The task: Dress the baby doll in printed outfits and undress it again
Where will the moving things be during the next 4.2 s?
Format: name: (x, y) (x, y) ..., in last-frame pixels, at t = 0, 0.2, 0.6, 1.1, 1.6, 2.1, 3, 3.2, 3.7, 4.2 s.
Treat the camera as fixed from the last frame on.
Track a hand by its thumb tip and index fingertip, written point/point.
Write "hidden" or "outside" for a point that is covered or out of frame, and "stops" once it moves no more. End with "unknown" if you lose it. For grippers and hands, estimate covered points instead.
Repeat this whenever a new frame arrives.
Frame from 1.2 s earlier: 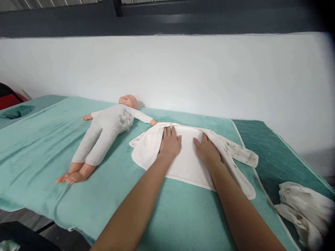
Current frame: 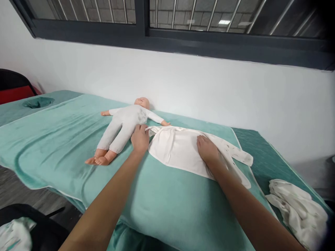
white printed baby shirt: (185, 150) (185, 150) (186, 150) (186, 150) (185, 150) (198, 150) (205, 153) (206, 153) (206, 153) (198, 155)
left hand: (147, 131)/(147, 128) (143, 133)/(148, 129) (149, 132)/(150, 130) (144, 131)/(149, 129) (155, 134)/(155, 134) (169, 146)/(169, 146) (151, 129)/(148, 126) (149, 128)/(148, 125) (145, 124)/(147, 122) (169, 140)/(169, 139)
right hand: (198, 140)/(197, 137) (198, 140)/(197, 137) (200, 141)/(197, 137) (200, 141)/(197, 137) (190, 139)/(187, 132) (180, 130)/(176, 128) (183, 134)/(183, 134) (187, 134)/(185, 131) stops

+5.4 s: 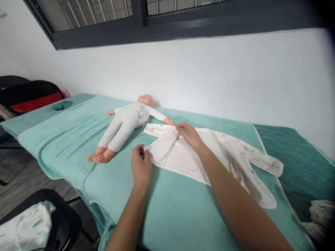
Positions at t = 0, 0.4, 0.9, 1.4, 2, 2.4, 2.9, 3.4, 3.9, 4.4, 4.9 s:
white printed baby shirt: (196, 159) (207, 152) (209, 151) (205, 149) (207, 150) (208, 150) (208, 151) (209, 151) (215, 152) (203, 151) (196, 149)
left hand: (148, 150)/(146, 146) (159, 154)/(161, 151) (152, 154)/(149, 149) (143, 154)/(145, 148) (165, 158)/(170, 156) (165, 154)/(168, 147) (171, 157)/(175, 156) (170, 157)/(174, 154) (171, 157)/(175, 150) (212, 170)/(213, 165) (239, 165)/(242, 158)
right hand: (178, 127)/(176, 127) (175, 135)/(173, 130) (174, 131)/(175, 130) (174, 126)/(173, 125) (174, 130)/(172, 130) (174, 130)/(171, 129) (170, 137)/(168, 131) (181, 134)/(178, 136) (183, 141)/(180, 134) (235, 144)/(240, 148) (260, 147)/(261, 147)

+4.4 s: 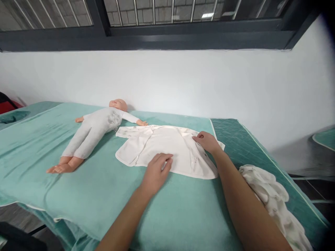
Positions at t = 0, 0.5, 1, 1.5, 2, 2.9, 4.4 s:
white printed baby shirt: (170, 146) (166, 146) (167, 147) (167, 147) (165, 147) (166, 148) (145, 155)
left hand: (170, 160)/(173, 156) (194, 153)/(196, 147) (205, 159)/(205, 153) (206, 168)/(205, 169) (195, 166)/(201, 164) (204, 169)/(204, 170) (83, 125)/(94, 131)
right hand: (194, 137)/(198, 140) (211, 137)/(213, 137) (204, 136)/(204, 137) (190, 136)/(192, 137) (191, 133)/(190, 129) (186, 129)/(187, 129) (108, 107)/(121, 110)

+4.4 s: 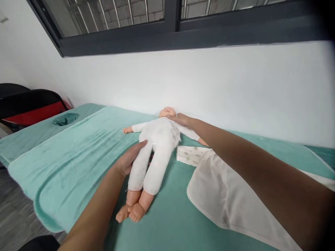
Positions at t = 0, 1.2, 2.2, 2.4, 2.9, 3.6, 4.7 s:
baby doll with white cloth body: (159, 137) (319, 194) (329, 219) (323, 218) (324, 216) outside outside
white printed baby shirt: (249, 202) (249, 202) (238, 193) (239, 194) (243, 192) (246, 196) (279, 186)
left hand: (148, 140)/(155, 146) (266, 171)/(258, 186) (212, 155)/(211, 152) (214, 152)/(210, 152) (220, 158)/(216, 153) (238, 162)/(234, 163) outside
right hand: (167, 114)/(175, 117) (268, 138)/(261, 128) (233, 157)/(237, 158) (232, 158)/(239, 159) (240, 147)/(235, 145) outside/(324, 168) (332, 194)/(299, 169)

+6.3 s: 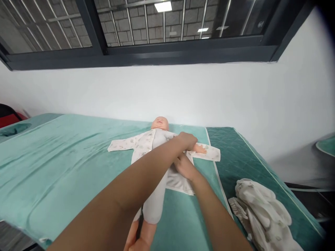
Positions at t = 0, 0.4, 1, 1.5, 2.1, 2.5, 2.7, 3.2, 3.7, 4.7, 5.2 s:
baby doll with white cloth body: (158, 146) (160, 165) (154, 149) (153, 147) (152, 163) stops
white printed baby shirt: (146, 144) (179, 169) (184, 166) (185, 166) (167, 156) (162, 146) (162, 146) (150, 152) (150, 152) (146, 154) (151, 156)
left hand: (189, 151)/(193, 148) (186, 146)/(190, 139) (183, 145)/(186, 143) (182, 147)/(182, 140) (177, 143)/(178, 135) (159, 126)/(161, 125) (153, 127)/(156, 125) (128, 180)/(132, 173) (131, 179)/(132, 178) (125, 182)/(127, 184) (126, 182)/(128, 182)
right hand: (169, 153)/(167, 141) (187, 149)/(191, 152) (204, 141)/(197, 145) (197, 140)/(191, 138) (169, 161)/(166, 146) (170, 158)/(168, 150) (166, 166)/(166, 154) (178, 162)/(178, 156) (173, 177)/(177, 174) (154, 179)/(144, 164) (151, 139)/(154, 137)

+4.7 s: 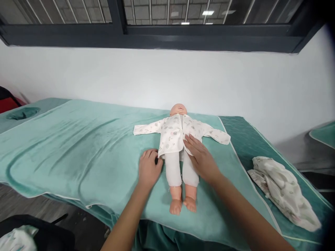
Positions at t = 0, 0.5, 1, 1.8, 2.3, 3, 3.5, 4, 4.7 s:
white printed baby shirt: (177, 133) (177, 136) (179, 137) (179, 134) (180, 134) (183, 134) (183, 132) (208, 139) (210, 146)
left hand: (159, 157)/(161, 158) (160, 157)/(161, 157) (159, 156)/(160, 156) (160, 155)/(161, 156) (161, 154)/(161, 155) (160, 155)/(161, 155) (164, 153)/(165, 143) (147, 139)/(149, 139) (169, 170)/(167, 162)
right hand: (190, 152)/(182, 139) (182, 120)/(182, 119) (184, 118)/(186, 121) (188, 114)/(186, 111) unknown

